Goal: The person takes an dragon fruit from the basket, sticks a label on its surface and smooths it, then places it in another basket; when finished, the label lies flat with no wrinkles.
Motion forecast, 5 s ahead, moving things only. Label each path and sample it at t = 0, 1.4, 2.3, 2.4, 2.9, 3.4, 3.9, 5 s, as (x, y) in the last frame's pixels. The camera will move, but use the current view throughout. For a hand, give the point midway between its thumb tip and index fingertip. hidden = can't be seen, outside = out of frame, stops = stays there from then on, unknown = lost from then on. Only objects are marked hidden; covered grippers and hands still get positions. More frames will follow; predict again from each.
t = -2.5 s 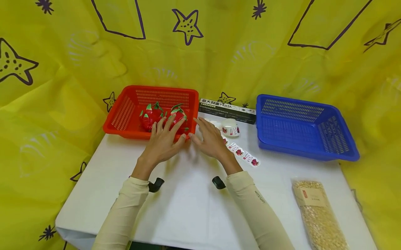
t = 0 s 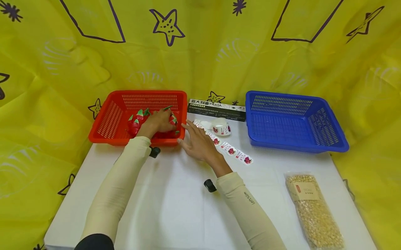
red dragon fruit: (169, 122) (166, 116) (166, 135) (167, 139) (171, 166) (178, 183) (186, 178) (190, 175)
left hand: (176, 122) (173, 114) (175, 125) (175, 129) (181, 158) (190, 175) (196, 170) (199, 167)

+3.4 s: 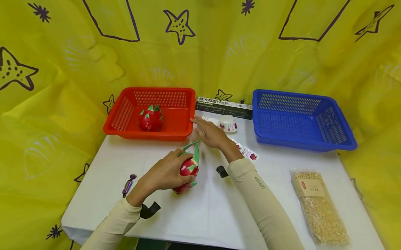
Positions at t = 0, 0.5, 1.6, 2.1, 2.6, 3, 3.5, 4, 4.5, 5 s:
red dragon fruit: (186, 174) (193, 170) (198, 168) stops
left hand: (197, 167) (203, 164) (205, 161) stops
right hand: (196, 124) (194, 125) (194, 126) (194, 126) (201, 128) (227, 140) (246, 147) (249, 150) (250, 152) (252, 152)

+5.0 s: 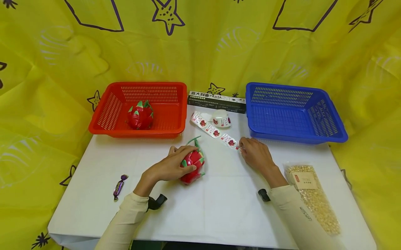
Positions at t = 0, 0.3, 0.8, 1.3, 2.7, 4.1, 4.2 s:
white printed fruit label: (240, 147) (240, 147) (240, 149) (242, 147) (191, 171) stops
right hand: (246, 148) (244, 147) (246, 152) (244, 149) (197, 170) (202, 173) (201, 174)

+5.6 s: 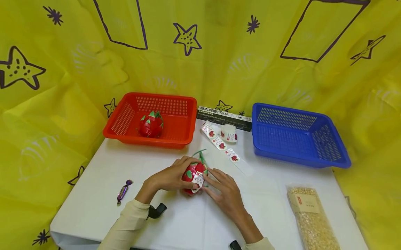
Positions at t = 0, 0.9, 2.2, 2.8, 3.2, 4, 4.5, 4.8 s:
red dragon fruit: (194, 178) (192, 177) (195, 176) (206, 163) (237, 139) (277, 126) (275, 136) (271, 135)
white printed fruit label: (197, 181) (198, 180) (198, 187) (211, 172) (242, 147) (281, 133) (279, 144) (275, 142)
left hand: (202, 174) (183, 166) (183, 174) unknown
right hand: (206, 183) (194, 172) (194, 170) (206, 157) (237, 133) (276, 122) (270, 132) (269, 128)

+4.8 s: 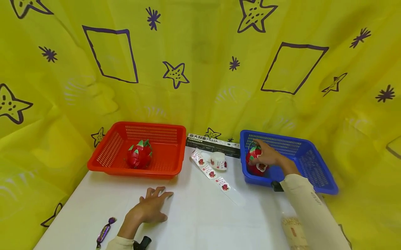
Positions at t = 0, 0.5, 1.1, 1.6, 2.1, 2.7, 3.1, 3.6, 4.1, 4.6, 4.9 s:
right hand: (255, 152) (259, 156) (262, 156) (260, 152) (244, 149) (203, 152) (182, 160) (178, 162) stops

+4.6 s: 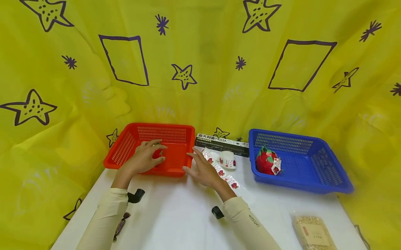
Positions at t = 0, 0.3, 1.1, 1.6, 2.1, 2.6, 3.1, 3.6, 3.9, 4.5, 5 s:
red dragon fruit: (151, 156) (151, 156) (151, 153) (153, 152) (157, 144) (166, 146) (175, 181) (173, 205) (180, 202) (194, 198) (200, 198)
left hand: (168, 154) (166, 149) (161, 151) (161, 151) (166, 143) (174, 144) (184, 175) (184, 201) (189, 199) (202, 192) (207, 189)

